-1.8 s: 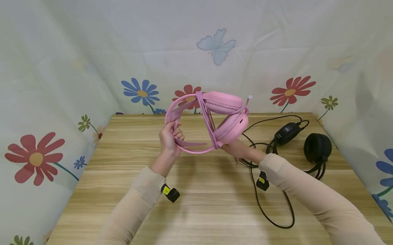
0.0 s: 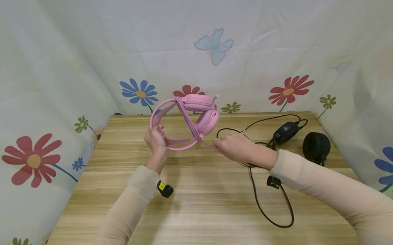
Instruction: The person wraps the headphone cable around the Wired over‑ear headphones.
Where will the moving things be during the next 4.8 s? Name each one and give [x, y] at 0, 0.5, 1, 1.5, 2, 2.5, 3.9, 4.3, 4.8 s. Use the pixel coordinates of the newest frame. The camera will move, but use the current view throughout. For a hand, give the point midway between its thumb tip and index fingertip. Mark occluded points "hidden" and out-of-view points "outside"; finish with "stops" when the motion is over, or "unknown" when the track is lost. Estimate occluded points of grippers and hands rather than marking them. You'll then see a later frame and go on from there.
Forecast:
pink over-ear headphones: [188, 121] [192, 128] [196, 131] stops
left hand: [164, 125] [171, 130] [175, 131] [178, 133] stops
right hand: [219, 148] [218, 139] [214, 137] [210, 137] [212, 142] [214, 141] [207, 143] [206, 147] [207, 150]

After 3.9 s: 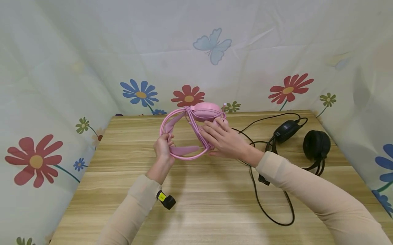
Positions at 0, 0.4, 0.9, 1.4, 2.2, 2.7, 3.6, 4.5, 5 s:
pink over-ear headphones: [194, 129] [195, 129] [196, 131] [194, 133] [184, 131] [177, 130] stops
left hand: [175, 134] [176, 134] [178, 135] [176, 138] [167, 140] [162, 136] [157, 142] [162, 144] [164, 146]
right hand: [207, 143] [206, 146] [208, 150] [205, 151] [193, 147] [187, 144] [185, 143] [180, 139] [183, 132]

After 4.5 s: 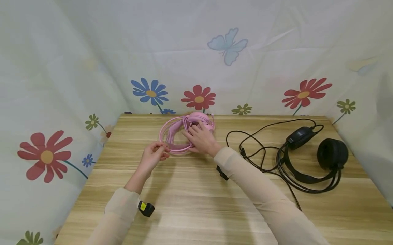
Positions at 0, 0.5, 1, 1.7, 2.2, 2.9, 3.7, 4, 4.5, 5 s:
left hand: [170, 145] [173, 147] [174, 146] [181, 145] [187, 146] [199, 154] [202, 159] [207, 160] [222, 162] [231, 166]
right hand: [189, 140] [192, 133] [198, 128] [225, 132] [248, 137] [283, 151] [289, 172] stops

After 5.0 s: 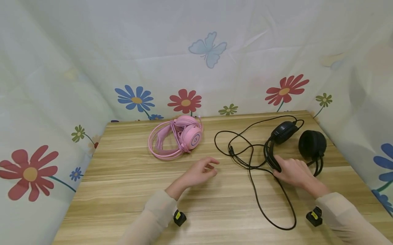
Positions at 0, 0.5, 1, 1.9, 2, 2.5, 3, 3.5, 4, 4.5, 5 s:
black over-ear headphones: [295, 148] [280, 144] [268, 140] [250, 138] [250, 138] [249, 137] [246, 139] [238, 142] [229, 148] [225, 160] [217, 160]
left hand: [220, 166] [225, 167] [234, 169] [242, 156] [241, 154] [236, 151] [226, 152] [211, 150] [201, 146] [200, 148] [192, 146]
right hand: [276, 166] [268, 163] [259, 164] [235, 162] [235, 163] [229, 165] [228, 164] [244, 162] [271, 137] [262, 131] [269, 134]

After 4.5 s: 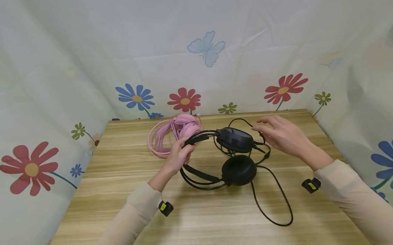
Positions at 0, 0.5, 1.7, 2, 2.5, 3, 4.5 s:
black over-ear headphones: [220, 158] [212, 158] [195, 150] [196, 149] [188, 142] [194, 145] [213, 157]
left hand: [197, 146] [189, 144] [168, 140] [168, 139] [162, 137] [168, 137] [192, 142]
right hand: [258, 130] [265, 133] [288, 128] [288, 131] [278, 144] [255, 150] [221, 143]

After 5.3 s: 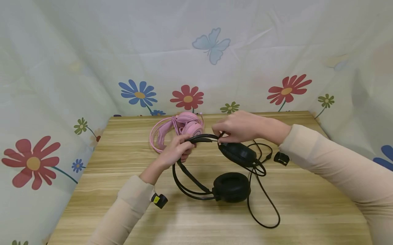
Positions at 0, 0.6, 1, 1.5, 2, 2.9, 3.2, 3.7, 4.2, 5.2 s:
black over-ear headphones: [216, 167] [215, 165] [213, 159] [216, 142] [210, 120] [193, 115] [195, 119] [198, 117] [199, 121] [207, 136]
left hand: [197, 145] [194, 142] [190, 137] [189, 129] [182, 120] [170, 117] [171, 119] [172, 117] [175, 117] [188, 123]
right hand: [222, 139] [225, 128] [227, 123] unknown

